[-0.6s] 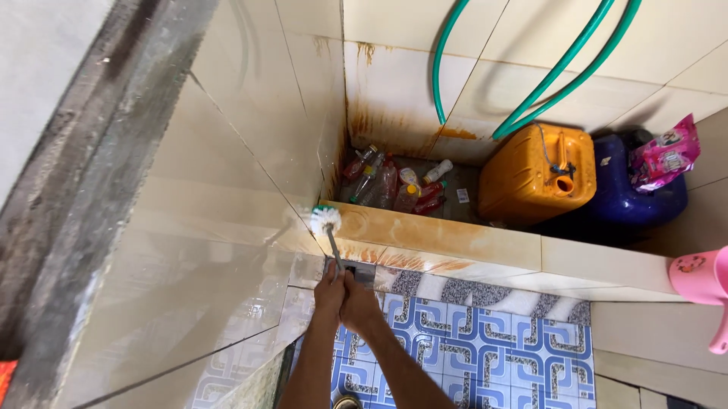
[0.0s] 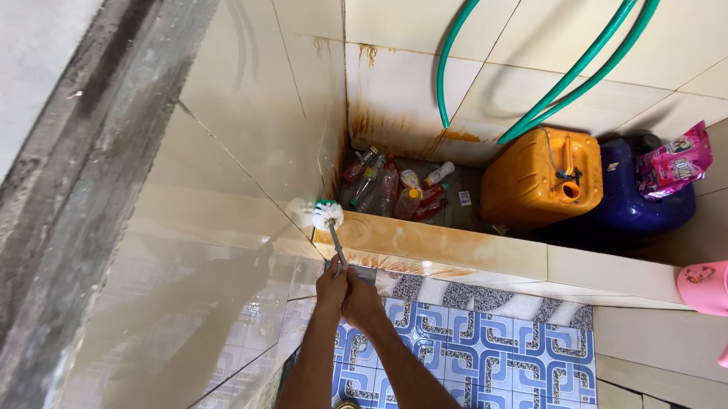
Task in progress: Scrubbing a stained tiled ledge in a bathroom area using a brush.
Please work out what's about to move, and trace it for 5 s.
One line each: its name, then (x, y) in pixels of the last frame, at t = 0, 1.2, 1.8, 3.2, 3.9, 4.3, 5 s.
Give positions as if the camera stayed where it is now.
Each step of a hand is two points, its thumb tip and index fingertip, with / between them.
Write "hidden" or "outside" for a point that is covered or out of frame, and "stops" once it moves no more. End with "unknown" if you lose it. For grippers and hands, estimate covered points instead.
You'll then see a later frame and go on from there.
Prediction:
white and green toilet brush with grey handle: (334, 236) (439, 265) (509, 283) (404, 265) (339, 252) (340, 241) (405, 256)
left hand: (346, 266)/(339, 256) (444, 301)/(436, 290) (511, 319)/(501, 308) (413, 301)/(405, 291) (353, 284)/(348, 276) (353, 274)/(347, 266) (416, 287)/(408, 285)
right hand: (343, 278)/(339, 276) (452, 323)/(449, 303) (524, 343)/(516, 321) (420, 328)/(414, 302) (352, 309)/(353, 284) (351, 298)/(352, 276) (420, 325)/(420, 293)

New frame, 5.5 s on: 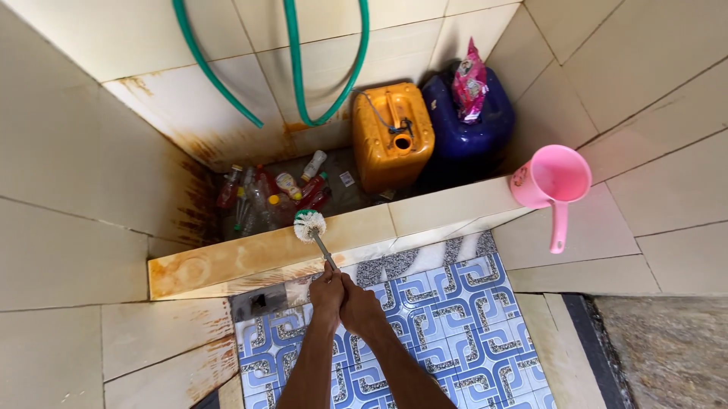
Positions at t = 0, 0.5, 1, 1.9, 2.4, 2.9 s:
white and green toilet brush with grey handle: (320, 243) (362, 237) (422, 229) (486, 250) (444, 237) (433, 225)
pink plastic water dipper: (554, 180) (554, 180) (554, 180) (554, 180) (542, 188) (531, 196)
left hand: (341, 269)/(338, 267) (376, 268)/(369, 262) (429, 263)/(421, 255) (496, 290)/(503, 292) (440, 278)/(442, 272) (434, 263)/(435, 256)
right hand: (337, 300)/(335, 272) (381, 293)/(380, 269) (440, 293)/(437, 263) (512, 303)/(500, 292) (548, 232)/(543, 240) (520, 237)/(509, 240)

